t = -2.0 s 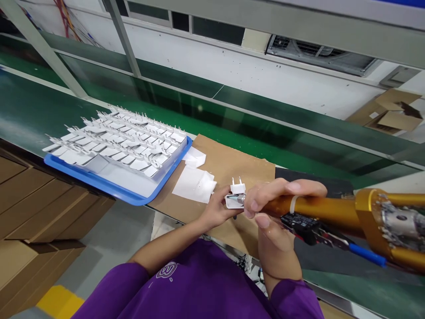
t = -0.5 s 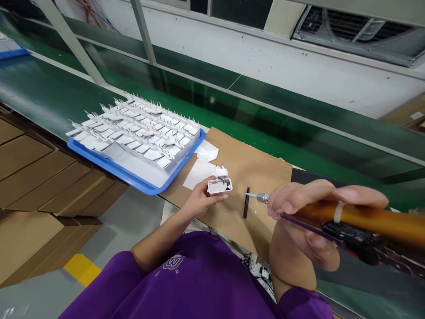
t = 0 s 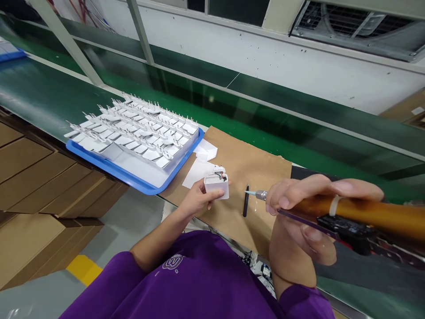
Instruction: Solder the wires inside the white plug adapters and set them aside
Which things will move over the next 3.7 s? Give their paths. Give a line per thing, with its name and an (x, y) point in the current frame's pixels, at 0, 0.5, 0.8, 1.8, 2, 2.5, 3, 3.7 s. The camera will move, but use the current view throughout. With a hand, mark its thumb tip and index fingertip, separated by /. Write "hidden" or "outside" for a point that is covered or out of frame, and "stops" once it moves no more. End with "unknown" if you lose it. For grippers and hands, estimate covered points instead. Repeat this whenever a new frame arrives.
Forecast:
white plug adapter: (216, 184) (219, 189) (220, 190) (221, 199) (220, 202) (215, 205) (210, 207) (210, 206)
orange needle-tip dispenser tool: (352, 220) (353, 219) (351, 218) (329, 161) (333, 154) (323, 170) stops
black tweezers: (246, 201) (246, 201) (246, 201) (246, 201) (246, 201) (246, 201) (242, 196) (240, 225)
left hand: (226, 191)/(225, 180) (227, 192)/(225, 188) (227, 194)/(225, 190) (227, 202)/(222, 201) (225, 204)/(222, 203) (219, 209)/(219, 205) (213, 214)/(209, 199) (214, 215)/(214, 196)
right hand: (304, 216)/(339, 194) (304, 218)/(342, 194) (306, 220)/(340, 195) (303, 161)/(326, 137) (312, 152)/(344, 133) (253, 198)/(242, 186) (245, 198)/(240, 194) (231, 220)/(228, 223)

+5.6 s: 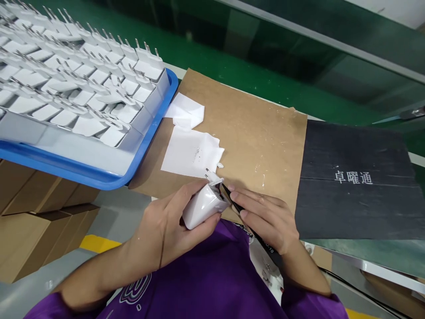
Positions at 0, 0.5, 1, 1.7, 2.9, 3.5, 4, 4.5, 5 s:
black tweezers: (251, 227) (261, 230) (248, 231) (252, 233) (254, 232) (255, 236) (255, 236) (256, 230) (254, 233)
left hand: (213, 209)/(211, 187) (214, 212)/(213, 184) (213, 209)/(215, 186) (212, 208)/(215, 185) (214, 212)/(209, 187) (217, 213)/(215, 185) (216, 209)/(216, 185) stops
right hand: (241, 210)/(234, 218) (247, 216)/(243, 224) (239, 218)/(234, 226) stops

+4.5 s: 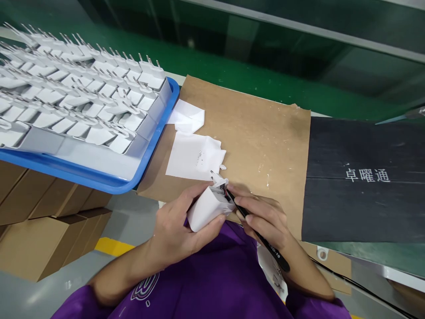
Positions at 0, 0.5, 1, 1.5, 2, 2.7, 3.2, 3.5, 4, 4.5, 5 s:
white plug adapter: (211, 206) (211, 207) (210, 203) (211, 200) (183, 172) (181, 152) (199, 176) (209, 184) (208, 192) (201, 198) (193, 216)
black tweezers: (258, 231) (255, 234) (256, 225) (258, 221) (294, 218) (227, 161) (249, 154) (253, 160) stops
left hand: (218, 211)/(215, 185) (221, 211)/(218, 185) (217, 208)/(214, 183) (218, 207)/(212, 182) (188, 181)/(184, 160) (178, 159)/(185, 146) (193, 186)/(199, 159) (201, 189)/(211, 160) (200, 191)/(214, 178) (194, 199)/(212, 181) (184, 226)/(203, 188)
right hand: (242, 212)/(238, 225) (242, 213)/(235, 225) (237, 204)/(239, 218) (239, 207)/(238, 217) (262, 199)/(275, 212) (217, 158)/(208, 147) (250, 160)/(234, 149) (230, 157)/(222, 147) (227, 185)/(222, 170) (225, 206)/(214, 199) (221, 243)/(199, 249)

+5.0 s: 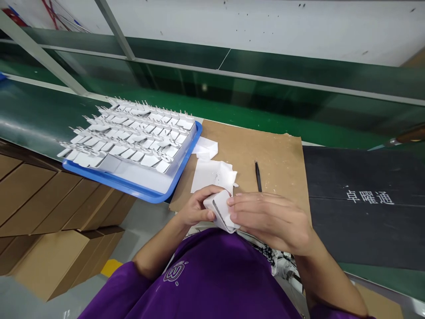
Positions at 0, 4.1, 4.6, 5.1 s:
flat cardboard box of adapters: (52, 262) (52, 262) (48, 256) (59, 255)
left hand: (215, 218)/(225, 196) (68, 292)/(76, 293) (36, 298)/(54, 290) (68, 293)/(80, 288)

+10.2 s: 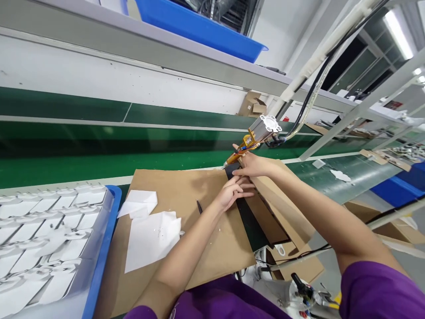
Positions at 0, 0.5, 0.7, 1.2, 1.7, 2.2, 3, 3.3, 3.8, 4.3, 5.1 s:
orange needle-tip dispenser tool: (248, 144) (252, 145) (246, 140) (267, 142) (275, 140) stops
flat cardboard box of adapters: (276, 204) (279, 202) (283, 196) (281, 199) (277, 199) (281, 201) (279, 204) (278, 201) stops
white plug adapter: hidden hidden hidden hidden hidden hidden hidden hidden (274, 227) (283, 222) (241, 194)
left hand: (243, 190)/(251, 173) (250, 184)/(240, 157) (249, 176)/(232, 151) (257, 177)/(249, 160) (281, 236)/(281, 232) (267, 225)/(269, 230) (262, 229)/(266, 234) (262, 225)/(267, 233) (267, 218)/(272, 228) (276, 227)/(278, 207) (240, 207)/(235, 196)
right hand: (233, 170)/(228, 160) (252, 179)/(245, 163) (287, 147)/(280, 129) (401, 125)/(392, 127) (287, 168)/(281, 162) (246, 188)/(237, 174) (248, 183)/(240, 166) (272, 199)/(267, 189) (277, 223)/(274, 210) (287, 220)/(282, 213) (291, 204)/(286, 198)

